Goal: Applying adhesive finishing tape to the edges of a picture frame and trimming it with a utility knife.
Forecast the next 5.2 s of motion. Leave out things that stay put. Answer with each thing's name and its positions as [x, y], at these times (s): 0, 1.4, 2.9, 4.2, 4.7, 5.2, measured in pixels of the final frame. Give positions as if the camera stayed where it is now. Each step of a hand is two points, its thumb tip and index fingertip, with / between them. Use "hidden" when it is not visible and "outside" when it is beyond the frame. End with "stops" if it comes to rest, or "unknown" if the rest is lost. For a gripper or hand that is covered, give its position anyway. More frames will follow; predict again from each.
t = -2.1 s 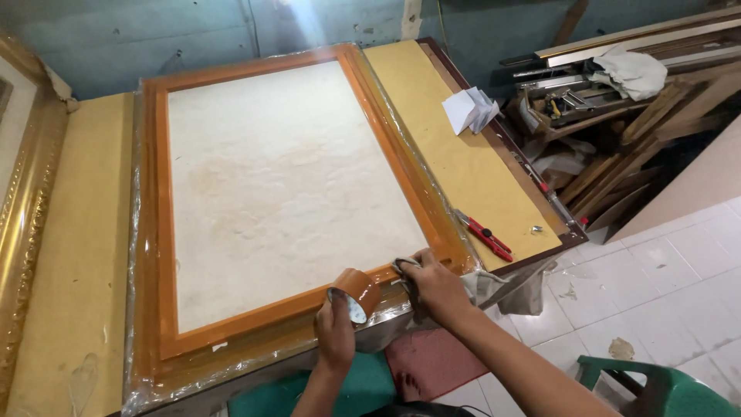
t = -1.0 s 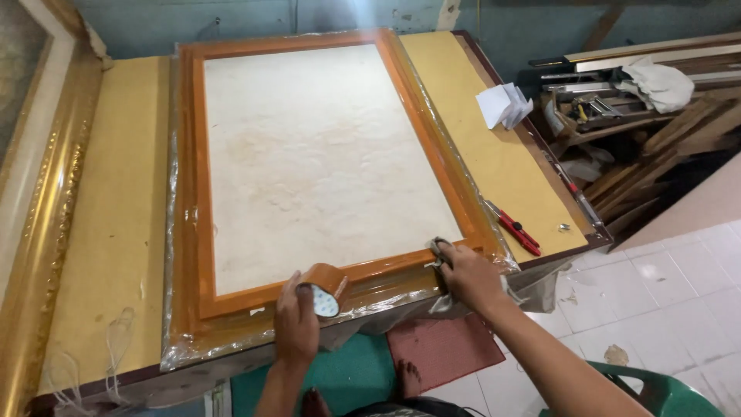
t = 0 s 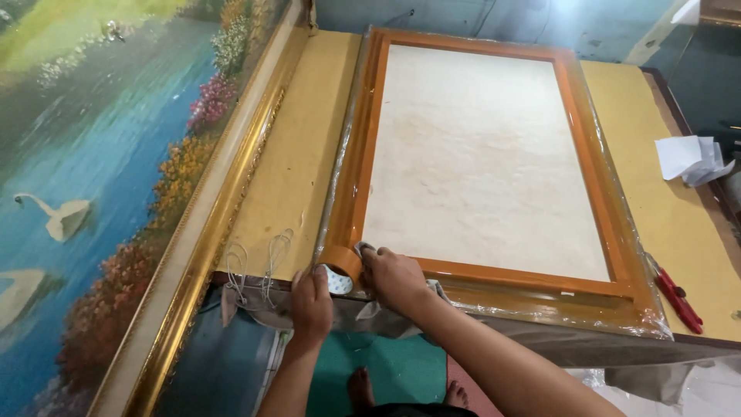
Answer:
brown adhesive tape roll: [339, 269] [448, 283] [518, 268] [613, 250] [549, 249] [538, 252]
grey cloth rag: [373, 268] [524, 284] [582, 310] [716, 244] stops
left hand: [318, 267]/[326, 266] [428, 280]/[436, 256] [519, 261]/[510, 254] [598, 267]/[590, 261] [559, 275]/[547, 253] [537, 280]/[539, 258]
right hand: [367, 274]/[369, 261] [537, 271]/[526, 269] [596, 312]/[593, 297] [647, 267]/[600, 219] [570, 256]/[568, 238] [560, 277]/[586, 275]

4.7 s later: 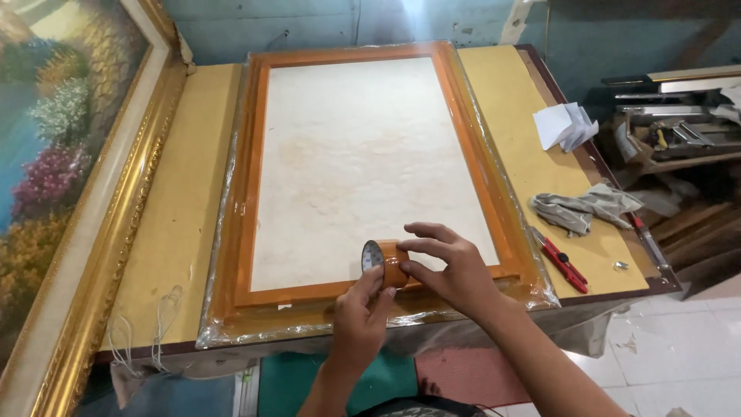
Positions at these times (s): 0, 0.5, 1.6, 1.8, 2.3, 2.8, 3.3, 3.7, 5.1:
brown adhesive tape roll: [386, 263] [386, 265] [418, 271] [417, 263] [441, 282] [387, 300] stops
left hand: [395, 288]/[391, 265] [392, 293]/[393, 269] [426, 296]/[435, 276] [424, 291]/[430, 269] [422, 302]/[436, 283] [404, 320]/[390, 292] [401, 318]/[393, 290] [403, 318]/[393, 290] [402, 312]/[393, 284]
right hand: [404, 266]/[399, 249] [409, 286]/[425, 280] [447, 269]/[452, 247] [450, 275]/[453, 263] [473, 268]/[474, 279] [543, 284]/[540, 293] [531, 282]/[534, 291] [530, 280]/[533, 287] [529, 275]/[551, 275]

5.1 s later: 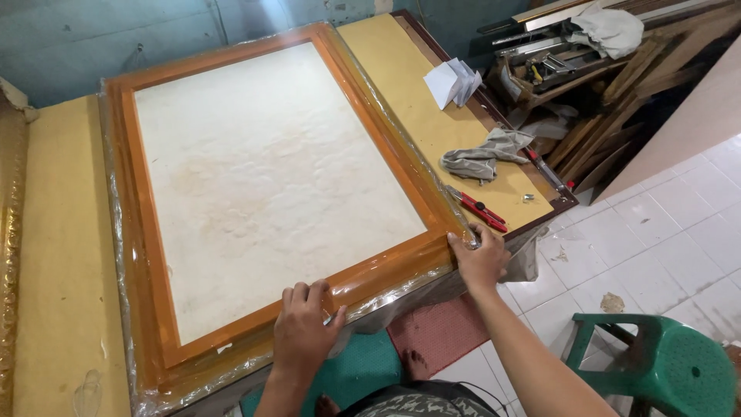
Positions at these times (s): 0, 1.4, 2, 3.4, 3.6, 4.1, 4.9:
brown adhesive tape roll: [323, 306] outside outside outside outside outside outside
left hand: [343, 311]/[327, 287] outside/[132, 387] outside/[46, 413] outside/[39, 406] outside/[66, 403] outside/[75, 406] [106, 411]/[95, 395]
right hand: [452, 234]/[471, 226] [446, 263]/[447, 232] [432, 272]/[438, 237] outside outside outside outside

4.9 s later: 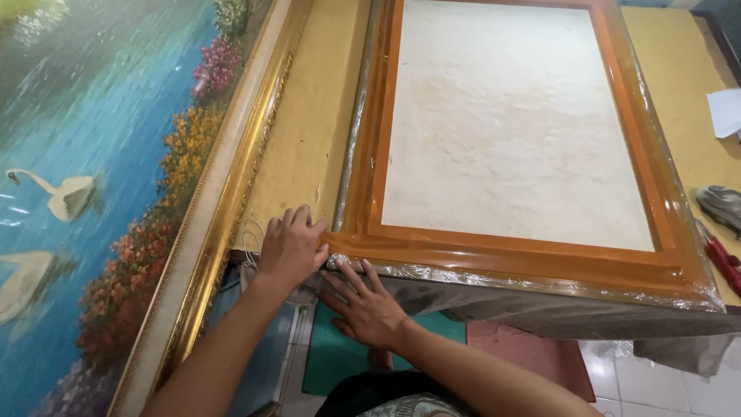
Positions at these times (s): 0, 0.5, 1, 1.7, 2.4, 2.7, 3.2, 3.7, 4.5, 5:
grey cloth rag: [721, 207] [721, 207] [721, 207] [721, 207] [721, 207] [734, 202] [647, 332] [631, 338] [633, 304] [527, 282]
left hand: [323, 244]/[321, 228] [323, 244]/[321, 231] [327, 245]/[325, 230] [578, 293]/[577, 244] [736, 311]/[740, 273] [725, 311]/[734, 266] [646, 309]/[672, 254] [593, 305]/[638, 257] [597, 314]/[642, 259] [506, 298]/[535, 254]
right hand: [331, 323]/[317, 293] [352, 310]/[345, 273] [497, 271]/[519, 234] [638, 268]/[662, 240] outside outside [663, 312]/[669, 269] [648, 307]/[650, 265] [678, 308]/[693, 271] [556, 288]/[552, 262]

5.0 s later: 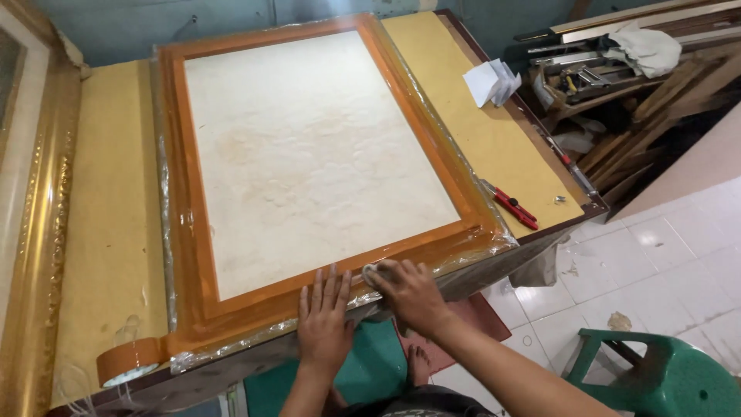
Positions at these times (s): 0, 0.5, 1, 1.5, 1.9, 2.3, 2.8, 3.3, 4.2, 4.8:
brown adhesive tape roll: [130, 361] [130, 361] [130, 361] [130, 361] [107, 354] [111, 359] [96, 358] [99, 362] [128, 354] hidden
grey cloth rag: [388, 281] [445, 279] [406, 264] [321, 294] [311, 296] [296, 302] [290, 310] [250, 333] [447, 270] [517, 246]
left hand: [352, 317]/[349, 272] [279, 349]/[254, 314] [273, 357]/[238, 325] [153, 393]/[100, 396] [135, 349]/[72, 359] [132, 339]/[76, 358] [107, 336]/[90, 356] [122, 335]/[86, 361] [421, 299]/[401, 262] [515, 264]/[498, 228]
right hand: [384, 290]/[370, 270] [361, 318]/[345, 286] [362, 323]/[333, 294] [246, 364]/[217, 332] [221, 359]/[199, 332] [202, 358]/[173, 333] [195, 370]/[168, 348] [182, 372]/[164, 343] [447, 271]/[426, 246] [559, 172]/[558, 178]

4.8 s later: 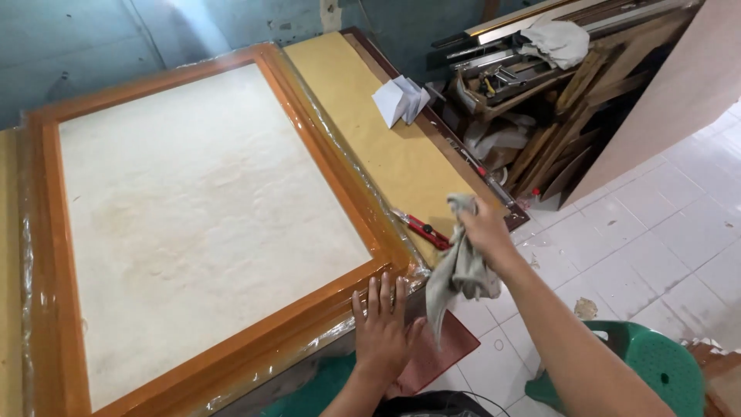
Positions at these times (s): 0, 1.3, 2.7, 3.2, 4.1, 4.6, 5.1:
grey cloth rag: [461, 264] [450, 183] stops
red utility knife: [424, 231] [417, 199] outside outside outside [136, 373] [129, 387]
left hand: [423, 317]/[400, 279] [331, 310]/[333, 287] outside outside outside outside outside
right hand: [454, 209]/[458, 213] [404, 199]/[412, 192] outside outside outside [90, 414]/[98, 403] outside

